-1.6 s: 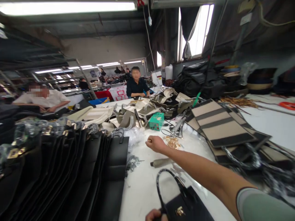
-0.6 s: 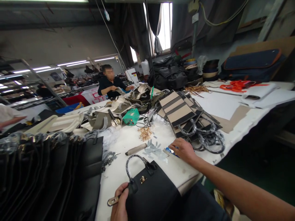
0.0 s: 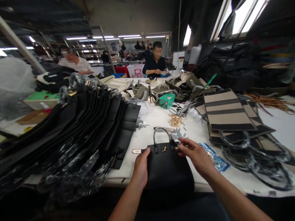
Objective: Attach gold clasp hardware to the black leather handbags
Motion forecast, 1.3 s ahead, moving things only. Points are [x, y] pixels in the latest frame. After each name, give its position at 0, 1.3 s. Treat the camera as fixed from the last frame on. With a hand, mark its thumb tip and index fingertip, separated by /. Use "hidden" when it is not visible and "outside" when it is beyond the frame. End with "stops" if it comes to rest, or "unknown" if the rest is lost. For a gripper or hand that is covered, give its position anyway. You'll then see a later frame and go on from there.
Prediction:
black leather handbag: [168, 169] [160, 173]
small gold clasp fitting: [178, 145] [153, 152]
left hand: [150, 148]/[152, 147] [143, 150]/[146, 148]
right hand: [181, 146]/[178, 141] [152, 152]/[155, 153]

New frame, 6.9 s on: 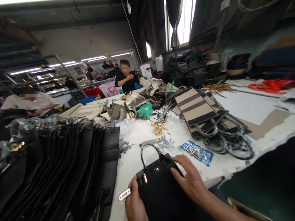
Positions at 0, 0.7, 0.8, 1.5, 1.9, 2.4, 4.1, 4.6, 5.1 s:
black leather handbag: [164, 193] [162, 183] [164, 187] [166, 201] [166, 197] [160, 203] [159, 202] [158, 208] [159, 211]
small gold clasp fitting: [145, 178] [141, 181] [142, 185] [144, 192] [146, 191] [140, 202] [138, 215] [133, 212] [133, 214]
small gold clasp fitting: hidden hidden hidden hidden hidden hidden [189, 146] [176, 146] [161, 166]
right hand: [174, 169]/[171, 160] [169, 166]/[166, 161] [169, 168]/[166, 164] [164, 169]/[166, 168] [171, 171]/[171, 170] [165, 162]/[161, 164] [188, 149]/[191, 148] [177, 149]/[178, 150] [163, 164]/[161, 168]

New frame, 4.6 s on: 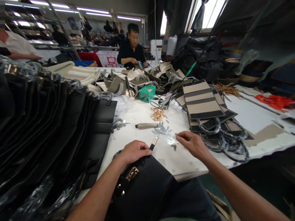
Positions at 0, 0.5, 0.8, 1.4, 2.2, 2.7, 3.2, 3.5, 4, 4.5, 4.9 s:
black leather handbag: [145, 187] [145, 189] [146, 189] [142, 190] [141, 190] [142, 190] [142, 190] [143, 190] [143, 191] [144, 197] [144, 200]
small gold clasp fitting: [119, 187] [118, 188] [119, 187] hidden hidden hidden hidden hidden hidden [119, 197] [120, 199]
small gold clasp fitting: [176, 135] [157, 151] [155, 157] [149, 156] [145, 157] [144, 158] [145, 158] [144, 157] [144, 157] [149, 162] [147, 162]
left hand: [152, 152]/[149, 154] [152, 153]/[149, 154] [151, 154]/[148, 155] [150, 153]/[149, 155] [147, 154]/[149, 155] [144, 156]/[146, 149] [143, 156]/[146, 149] [143, 156]/[146, 149] [143, 155]/[146, 148] [145, 158]/[146, 152] [144, 158]/[146, 152]
right hand: [177, 138]/[177, 139] [160, 149]/[156, 152] [156, 154]/[155, 154] [152, 159]/[147, 154] [148, 161]/[145, 160] [148, 161]/[144, 160] [148, 161]/[144, 159] [148, 161]/[145, 160] [147, 160]/[144, 158] [150, 166]/[148, 166] [150, 165]/[148, 168]

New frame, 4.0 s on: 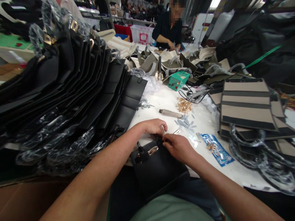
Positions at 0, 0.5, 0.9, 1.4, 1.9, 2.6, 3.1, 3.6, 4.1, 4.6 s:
black leather handbag: [158, 167] [160, 172] [159, 174] [158, 175] [161, 179] [163, 180] [163, 182] [163, 182] [164, 184] [166, 183]
small gold clasp fitting: hidden [139, 163] [139, 164] [139, 165] [141, 170] [143, 171] [143, 173] [144, 174] [144, 176] [145, 177]
small gold clasp fitting: [164, 139] [169, 145] [168, 145] [167, 145] [171, 149] [173, 149] [174, 150] [176, 152] [175, 152] [178, 152]
left hand: [164, 137]/[167, 132] [166, 140]/[168, 136] [165, 141]/[168, 136] [166, 141]/[168, 136] [170, 143]/[170, 138] [171, 144]/[173, 139] [171, 144]/[172, 140] [172, 145]/[173, 141] [173, 146]/[175, 142] [176, 144]/[177, 141]
right hand: [166, 143]/[163, 141] [170, 150]/[167, 149] [170, 149]/[168, 151] [169, 148]/[166, 147] [173, 152]/[170, 151] [176, 153]/[172, 152] [177, 155]/[172, 152] [177, 157]/[175, 152] [176, 156]/[172, 154] [182, 155]/[182, 149]

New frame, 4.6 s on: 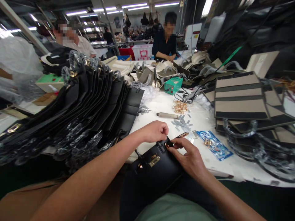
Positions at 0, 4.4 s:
stack of beige and black striped bags: [244, 106] [258, 103]
left hand: [165, 138]/[167, 136] [258, 102]/[242, 99]
right hand: [171, 148]/[171, 143] [279, 98]/[284, 92]

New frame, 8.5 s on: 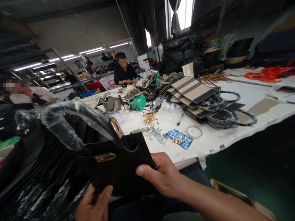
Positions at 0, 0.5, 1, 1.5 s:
black leather handbag: [118, 169] [147, 178] [146, 173] [145, 168]
small gold clasp fitting: hidden hidden [173, 139] [138, 150]
left hand: [110, 184]/[104, 171] [132, 167]/[131, 160] unknown
right hand: [138, 171]/[137, 180] [164, 158]/[163, 155] [175, 141]/[174, 137] [139, 151]/[139, 148]

